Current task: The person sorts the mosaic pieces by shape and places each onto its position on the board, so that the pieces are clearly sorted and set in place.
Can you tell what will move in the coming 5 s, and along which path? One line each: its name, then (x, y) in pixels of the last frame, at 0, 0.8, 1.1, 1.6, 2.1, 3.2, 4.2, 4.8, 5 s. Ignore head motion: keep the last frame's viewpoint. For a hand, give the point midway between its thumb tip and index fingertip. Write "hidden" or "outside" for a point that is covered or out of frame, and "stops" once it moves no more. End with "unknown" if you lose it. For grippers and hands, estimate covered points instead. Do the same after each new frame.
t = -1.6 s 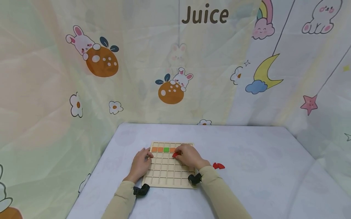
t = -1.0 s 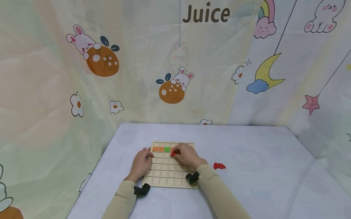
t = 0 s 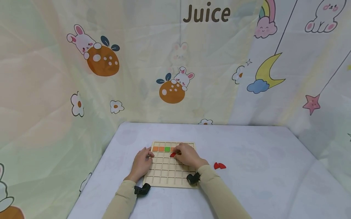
right hand: (175, 155) (186, 156) (192, 158) (200, 160) (203, 161) (217, 159) (218, 165) stops

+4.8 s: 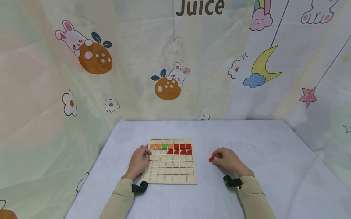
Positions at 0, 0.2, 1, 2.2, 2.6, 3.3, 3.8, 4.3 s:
red quarter-circle mosaic piece: (212, 159) (211, 159) (210, 158) (204, 152) (200, 150) (190, 148) (183, 147) (177, 146)
right hand: (214, 161) (214, 160) (213, 160) (206, 154) (201, 152) (192, 150) (184, 150) (178, 148)

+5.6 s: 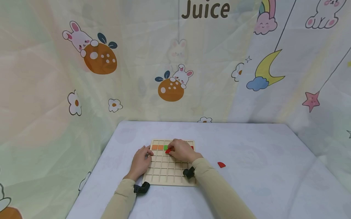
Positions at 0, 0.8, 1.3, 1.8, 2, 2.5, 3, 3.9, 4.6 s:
right hand: (169, 152) (167, 153) (167, 154) (168, 153) (170, 151) (180, 152) (192, 155) (206, 160) (213, 161)

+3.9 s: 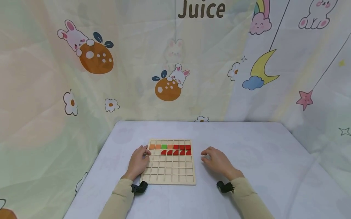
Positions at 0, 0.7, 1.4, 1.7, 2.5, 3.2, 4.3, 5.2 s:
red quarter-circle mosaic piece: hidden hidden (218, 163) (217, 162) (217, 161) (211, 157) (197, 152) (189, 149)
right hand: (203, 159) (210, 159) (220, 161) (220, 164) (219, 164) (213, 160) (198, 155) (190, 152)

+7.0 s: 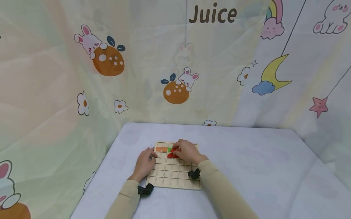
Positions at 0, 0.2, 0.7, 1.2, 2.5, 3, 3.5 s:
red quarter-circle mosaic piece: (174, 150) (171, 150) (167, 153) (164, 153) stops
right hand: (174, 151) (172, 152) (168, 154) (165, 154) (165, 156) (168, 154) unknown

